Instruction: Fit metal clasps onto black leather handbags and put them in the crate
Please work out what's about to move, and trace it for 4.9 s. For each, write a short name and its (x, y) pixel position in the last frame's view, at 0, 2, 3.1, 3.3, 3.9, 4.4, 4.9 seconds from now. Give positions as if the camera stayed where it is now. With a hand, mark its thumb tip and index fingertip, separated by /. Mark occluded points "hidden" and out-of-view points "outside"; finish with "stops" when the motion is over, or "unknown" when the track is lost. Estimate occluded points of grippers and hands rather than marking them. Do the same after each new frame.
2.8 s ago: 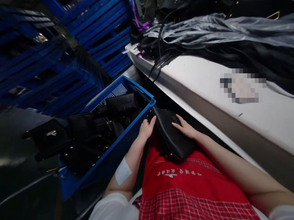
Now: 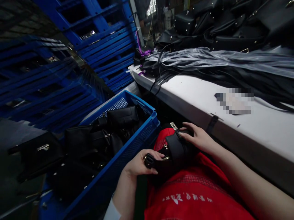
black leather handbag: (172, 153) (177, 158) (184, 162) (180, 157) (182, 157) (183, 160) (185, 157)
left hand: (159, 178)/(160, 163) (138, 145)/(139, 141) (151, 154)/(154, 142) (148, 149)/(150, 143) (154, 154)/(153, 146) (150, 154)/(154, 147) (154, 153)/(157, 144)
right hand: (179, 133)/(181, 124) (190, 175)/(185, 171) (161, 160)/(161, 161) (163, 163)/(167, 165) (159, 155)/(162, 161) (161, 156)/(169, 159) (165, 160)/(169, 160)

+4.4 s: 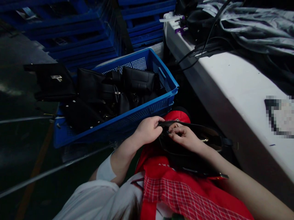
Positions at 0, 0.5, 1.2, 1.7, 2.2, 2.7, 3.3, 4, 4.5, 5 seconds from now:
black leather handbag: (193, 149) (194, 147) (192, 148) (185, 143) (196, 102) (189, 122) (181, 117) (184, 127) (191, 127) (187, 122)
left hand: (159, 128)/(165, 123) (163, 129)/(169, 122) (158, 126)/(164, 121) (171, 152)/(182, 142) (173, 134)/(177, 129) (176, 132)/(171, 135) (168, 130)/(169, 132) (169, 129)/(165, 135) (157, 121)/(154, 124) (168, 106)/(163, 104)
right hand: (170, 135)/(177, 141) (170, 139)/(173, 141) (164, 139)/(162, 138) (188, 121)/(184, 129) (201, 117)/(196, 111) (187, 136)/(183, 139) (179, 137)/(179, 140) (183, 131)/(182, 135) (200, 122)/(195, 124) (168, 139)/(165, 137)

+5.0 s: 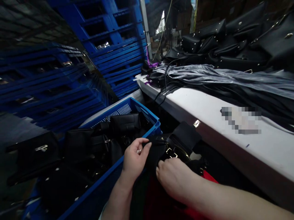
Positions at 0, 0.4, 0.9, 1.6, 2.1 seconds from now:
black leather handbag: (172, 153) (150, 184) (156, 181) (170, 173) (168, 173)
left hand: (150, 144)/(147, 143) (144, 136)/(132, 138) (141, 144)/(140, 143) (159, 164)/(169, 153) (157, 164)/(166, 153)
right hand: (163, 178)/(160, 177) outside (162, 219)/outside (186, 189)/(176, 189) (185, 175)/(176, 178)

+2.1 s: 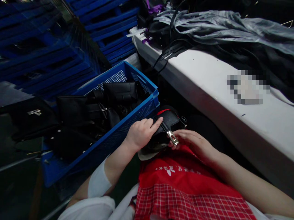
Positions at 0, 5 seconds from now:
black leather handbag: (120, 93) (115, 77)
left hand: (152, 127)/(161, 119) (93, 67)/(92, 73)

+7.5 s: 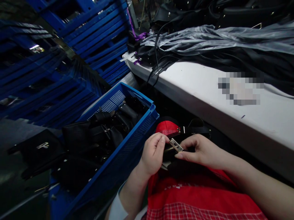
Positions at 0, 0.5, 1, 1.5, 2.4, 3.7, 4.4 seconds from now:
black leather handbag: (183, 156) (185, 159) (186, 157) (185, 154) (190, 153) (178, 147) (185, 156)
left hand: (164, 137)/(169, 145) (174, 142)/(169, 150) (174, 140)/(171, 150) (173, 139)/(174, 138) (178, 142)/(178, 146) (141, 147)/(140, 146) (143, 144)/(145, 144)
right hand: (175, 156)/(179, 159) (176, 154)/(178, 156) (175, 151)/(183, 156) (176, 148)/(176, 150) (178, 143)/(182, 150) (200, 149)/(203, 159) (176, 141)/(179, 142)

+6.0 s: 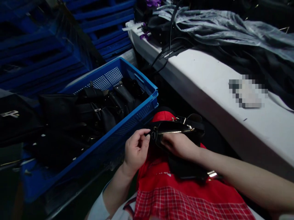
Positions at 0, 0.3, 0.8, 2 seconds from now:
black leather handbag: (181, 147) (181, 145) (179, 145) (175, 138)
left hand: (149, 137)/(150, 132) (172, 148)/(166, 135) (143, 133)/(143, 143) (148, 132)/(145, 138)
right hand: (163, 142)/(163, 144) (162, 142)/(163, 146) (162, 137)/(157, 129) (157, 135)/(162, 136)

